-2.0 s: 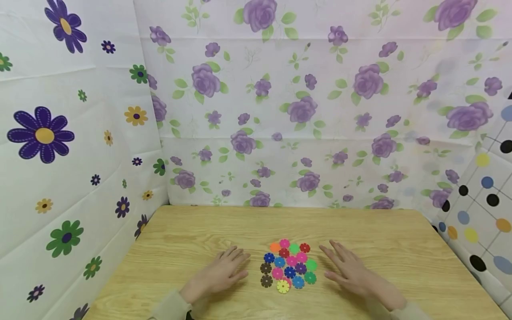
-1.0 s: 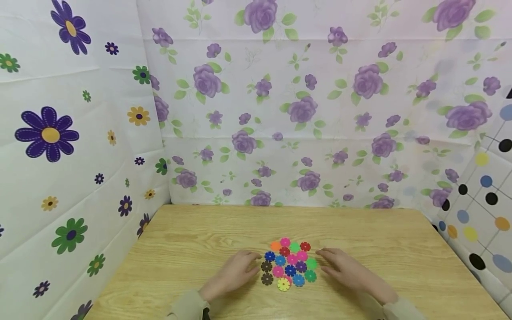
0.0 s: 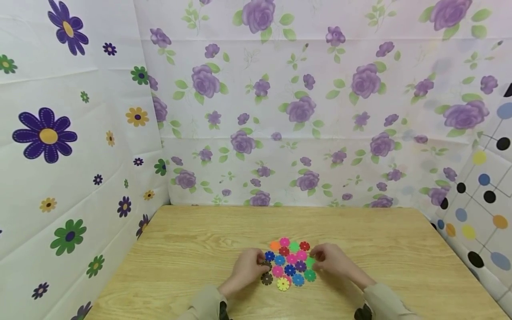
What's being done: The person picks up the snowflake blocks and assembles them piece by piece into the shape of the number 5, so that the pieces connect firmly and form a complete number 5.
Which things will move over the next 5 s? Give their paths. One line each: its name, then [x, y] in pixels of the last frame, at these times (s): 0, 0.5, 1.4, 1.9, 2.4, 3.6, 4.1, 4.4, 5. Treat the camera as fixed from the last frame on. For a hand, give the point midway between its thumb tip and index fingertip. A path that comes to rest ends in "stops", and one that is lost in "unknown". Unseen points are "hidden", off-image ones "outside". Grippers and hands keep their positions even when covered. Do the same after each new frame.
brown snowflake block: [266, 265] [269, 265] [273, 260] [280, 260] [282, 259] [286, 254] stops
light green snowflake block: [310, 263] [310, 262] [307, 260] [304, 260] [299, 259] [296, 253] [294, 252] stops
left hand: [264, 262] [265, 263] [269, 255] [274, 256] [279, 254] [283, 249] stops
right hand: [306, 259] [306, 259] [303, 255] [299, 255] [293, 255] [293, 252] stops

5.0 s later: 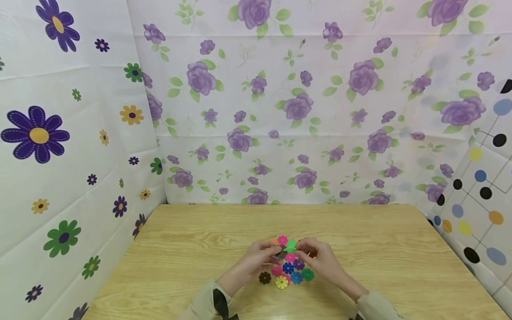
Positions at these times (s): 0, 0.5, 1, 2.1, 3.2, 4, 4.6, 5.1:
brown snowflake block: [282, 251] [277, 252] [273, 254] [270, 256] [271, 254] [273, 246] [274, 243] [271, 239]
light green snowflake block: [289, 250] [285, 249] [281, 253] [279, 255] [280, 253] [282, 248] [284, 246] [280, 244]
purple snowflake block: [298, 264] [298, 264] [298, 264] [298, 264] [291, 254] [291, 251] [293, 248] [289, 247]
left hand: [279, 246] [275, 245] [271, 247] [270, 248] [271, 249] [273, 242] stops
right hand: [290, 249] [288, 252] [292, 258] [294, 259] [288, 248] [288, 244] [290, 244] [286, 242]

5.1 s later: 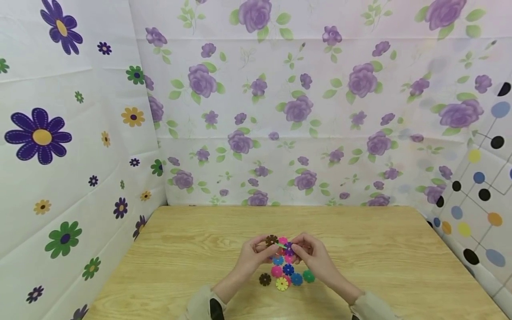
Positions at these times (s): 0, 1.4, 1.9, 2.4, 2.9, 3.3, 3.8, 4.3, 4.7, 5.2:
brown snowflake block: [271, 240] [264, 241] [260, 240] [261, 240] [259, 239] [260, 240] [263, 241] [266, 243] stops
light green snowflake block: [280, 245] [272, 246] [269, 244] [269, 244] [267, 244] [268, 245] [271, 247] [273, 248] stops
purple snowflake block: [289, 248] [281, 248] [278, 246] [277, 246] [275, 246] [275, 247] [278, 249] [281, 251] stops
light blue snowflake block: [297, 279] [297, 279] [297, 279] [297, 279] [295, 279] [297, 281] [293, 274] [290, 266] [291, 259] [287, 256]
left hand: [273, 239] [276, 247] [274, 246] [275, 247] [273, 246] [273, 247] [275, 249] [277, 251] stops
right hand: [287, 243] [288, 253] [293, 267] [290, 275] [292, 277] [292, 275] [292, 269] [289, 261] [288, 257] [285, 256]

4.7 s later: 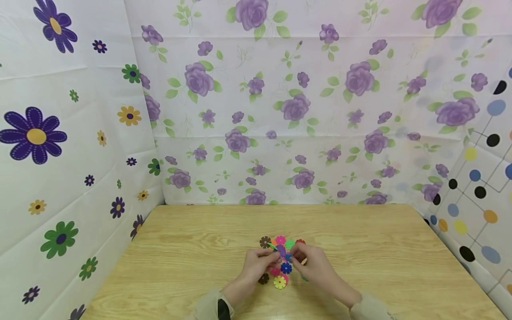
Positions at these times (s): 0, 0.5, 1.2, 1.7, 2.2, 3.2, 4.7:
brown snowflake block: [266, 242] [266, 240] [264, 236] [257, 235] [253, 238] [256, 241] [256, 242]
light green snowflake block: [273, 247] [273, 245] [270, 241] [264, 239] [261, 242] [264, 246] [264, 248]
purple snowflake block: [281, 251] [280, 250] [278, 245] [271, 243] [268, 245] [271, 250] [273, 250]
light blue snowflake block: [288, 258] [285, 254] [281, 251] [277, 249] [275, 250] [277, 255] [280, 256]
teal green snowflake block: [305, 278] [305, 278] [305, 278] [305, 278] [305, 278] [306, 274] [291, 258]
left hand: [277, 251] [277, 249] [275, 248] [269, 245] [267, 247] [269, 252] [270, 251]
right hand: [286, 255] [283, 255] [280, 250] [277, 252] [285, 257] [301, 271] [287, 253]

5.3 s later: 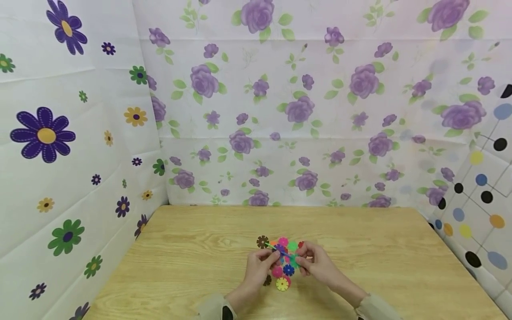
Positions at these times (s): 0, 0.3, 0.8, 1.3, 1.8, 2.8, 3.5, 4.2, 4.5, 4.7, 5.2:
brown snowflake block: [262, 242] [264, 243] [262, 244] [261, 245] [266, 251] [284, 278] [282, 270] [275, 265] stops
light green snowflake block: [270, 246] [272, 248] [271, 248] [269, 247] [275, 250] [290, 270] [285, 260] [274, 255] stops
purple snowflake block: [279, 250] [281, 251] [281, 253] [278, 250] [284, 249] [296, 262] [289, 252] [274, 245] stops
light blue snowflake block: [286, 255] [287, 258] [287, 258] [286, 254] [293, 249] [301, 255] [292, 243] [275, 237] [272, 239] [274, 239] [277, 238]
teal green snowflake block: [294, 261] [295, 265] [293, 264] [294, 256] [301, 248] [306, 248] [296, 236] [275, 229] [272, 231] [273, 231] [277, 230]
left hand: [277, 252] [277, 254] [277, 255] [277, 253] [275, 261] [283, 278] [280, 269] [275, 264] stops
right hand: [291, 256] [292, 259] [291, 259] [290, 249] [295, 240] [295, 239] [296, 240] [297, 256] [300, 253] stops

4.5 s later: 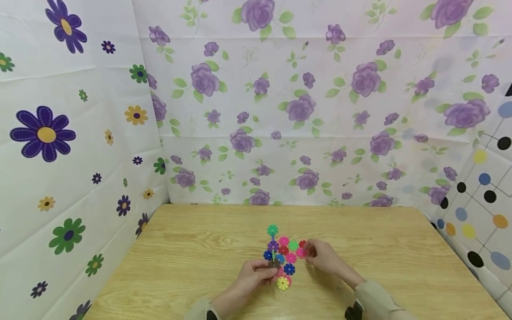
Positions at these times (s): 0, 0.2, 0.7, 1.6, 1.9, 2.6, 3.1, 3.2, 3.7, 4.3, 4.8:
pink snowflake block: [301, 253] [301, 253] [301, 253] [301, 258] [301, 259] [292, 261] [288, 262] [288, 262] [285, 263] [280, 266] [283, 262]
right hand: [301, 253] [300, 250] [298, 250] [297, 252] [297, 252] [290, 256] [285, 258] stops

